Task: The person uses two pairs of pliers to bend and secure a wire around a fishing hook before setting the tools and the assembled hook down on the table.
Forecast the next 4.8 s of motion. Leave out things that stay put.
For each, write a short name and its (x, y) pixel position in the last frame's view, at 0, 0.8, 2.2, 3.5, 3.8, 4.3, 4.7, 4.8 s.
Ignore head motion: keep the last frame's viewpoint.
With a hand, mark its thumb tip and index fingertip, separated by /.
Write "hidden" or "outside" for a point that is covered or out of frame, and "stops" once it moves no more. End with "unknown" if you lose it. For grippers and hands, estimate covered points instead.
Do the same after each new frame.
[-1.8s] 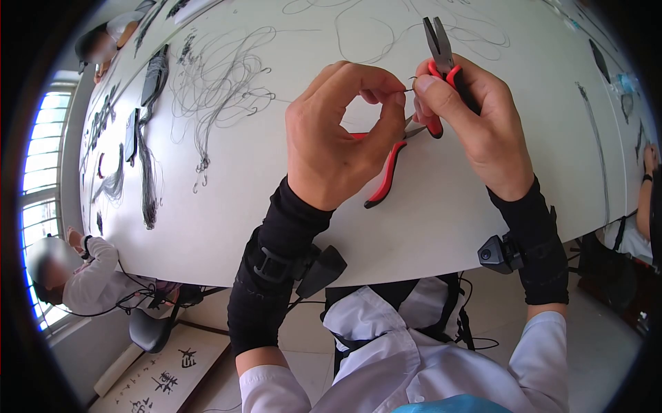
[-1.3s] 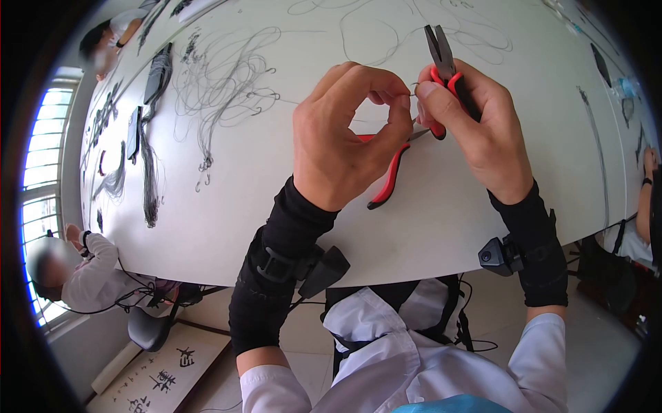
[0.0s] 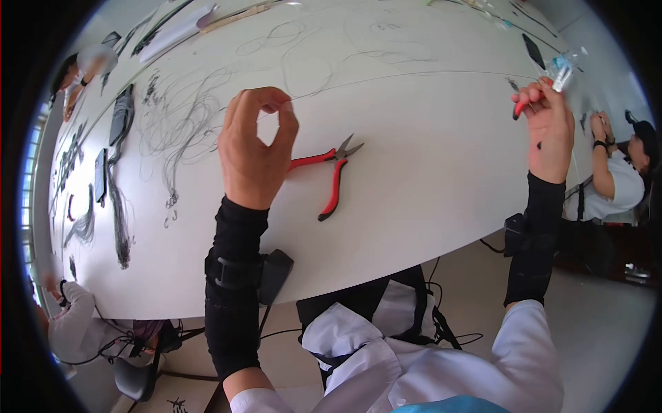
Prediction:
red-handled flat-nose pliers: (524, 98) (631, 188) (494, 61) (350, 93) (351, 94) (371, 82) (479, 52) (455, 49)
fishing hook with wire leader: hidden hidden hidden (322, 110) (321, 112) (347, 103) (345, 112) (344, 114)
left hand: (285, 107)/(281, 101) (344, 185)/(367, 166) (161, 225)/(159, 218) (310, 109)/(322, 106) (309, 113)/(323, 112) (219, 152)/(221, 135) (192, 156)/(194, 146) (183, 148)/(186, 139)
right hand: (547, 86)/(536, 83) (634, 175)/(632, 177) (485, 58)/(493, 63) (328, 114)/(328, 102) (327, 110)/(328, 103) (352, 99)/(346, 91) (474, 38)/(470, 28) (446, 46)/(434, 35)

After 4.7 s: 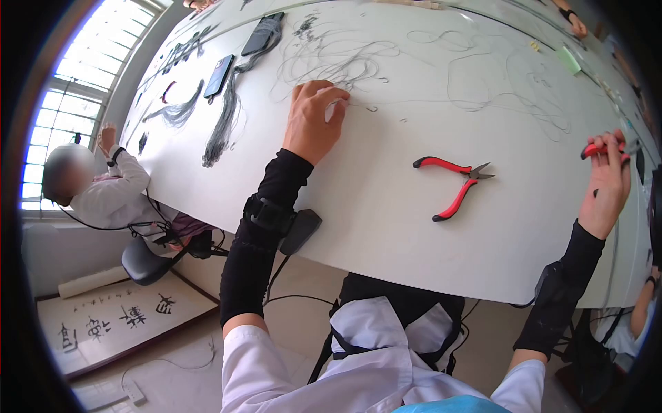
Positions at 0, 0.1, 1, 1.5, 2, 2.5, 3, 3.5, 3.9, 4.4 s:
red-handled flat-nose pliers: (605, 149) (591, 137) (510, 143) (517, 140) (517, 140) (518, 137) (515, 141) (606, 176) hidden hidden
fishing hook with wire leader: (500, 144) (499, 145) (490, 158) (491, 157) (491, 156) (491, 157) (494, 155) (585, 173) hidden hidden
left hand: (340, 103)/(346, 96) (337, 93)/(343, 86) (474, 160)/(485, 149) (474, 154)/(483, 147) (475, 158)/(484, 152) (474, 162)/(477, 152) (478, 158)/(488, 151) (473, 154)/(478, 151) (490, 196)/(500, 197) (468, 196)/(513, 202)
right hand: (607, 136)/(606, 124) (586, 132)/(580, 116) (500, 150)/(489, 129) (507, 146)/(496, 133) (504, 153)/(498, 133) (502, 151)/(501, 130) (505, 152)/(496, 135) (600, 178)/(595, 159) unknown

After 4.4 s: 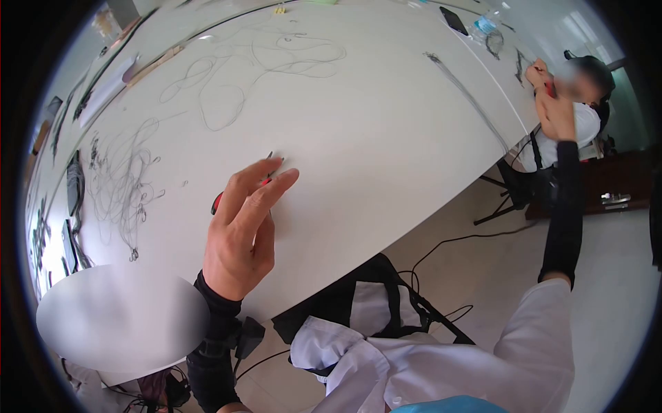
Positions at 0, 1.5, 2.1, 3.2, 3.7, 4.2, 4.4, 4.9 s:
red-handled flat-nose pliers: (549, 89) (425, 22) (220, 162) (230, 169) (231, 172) (493, 82) (578, 130) (569, 96)
fishing hook with wire leader: hidden (139, 254) (207, 202) (221, 211) (221, 211) (480, 69) hidden hidden
left hand: (255, 206)/(291, 176) (136, 260)/(146, 259) (193, 212)/(206, 200) (224, 223)/(213, 218) (222, 224)/(212, 217) (192, 236)/(185, 229) (196, 240)/(192, 236) (180, 235)/(181, 223)
right hand: (541, 86)/(547, 75) (412, 27)/(411, 14) (205, 190)/(213, 176) (217, 204)/(221, 183) (218, 204)/(222, 186) (503, 70)/(494, 57) (588, 123)/(586, 115) (563, 77)/(569, 67)

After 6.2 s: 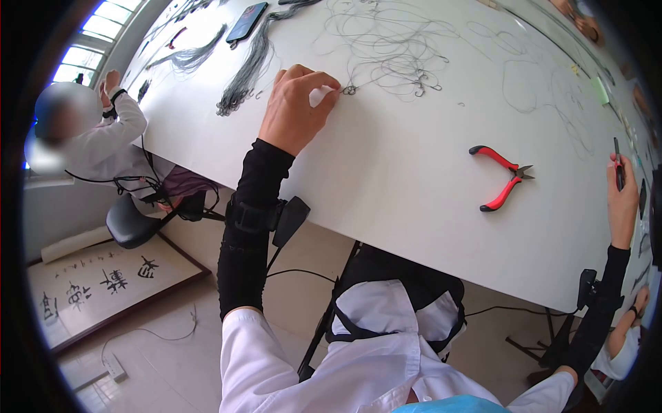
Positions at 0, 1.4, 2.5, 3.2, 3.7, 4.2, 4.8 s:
red-handled flat-nose pliers: (620, 168) (489, 254) (521, 206) (519, 197) (523, 200) (518, 197) (515, 199)
fishing hook with wire leader: (346, 90) (363, 242) (478, 217) (481, 207) stops
left hand: (330, 94)/(335, 85) (358, 250)/(368, 247) (459, 222)/(472, 213) (460, 211)/(470, 205) (461, 213)/(466, 204) (460, 213)/(473, 207) (463, 216)/(474, 209)
right hand: (612, 163)/(616, 156) (476, 259)/(484, 241) (493, 218)/(499, 194) (493, 208)/(497, 187) (495, 211)/(502, 189) (497, 210)/(496, 186) (496, 210)/(495, 188)

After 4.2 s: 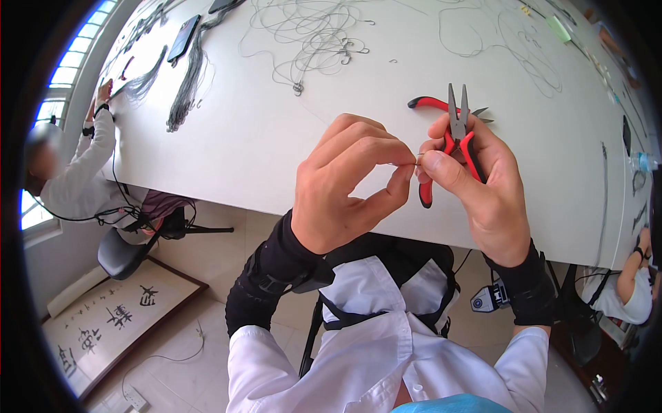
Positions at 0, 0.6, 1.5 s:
left hand: (397, 169)/(404, 157) (402, 172)/(406, 160) (323, 138)/(330, 129)

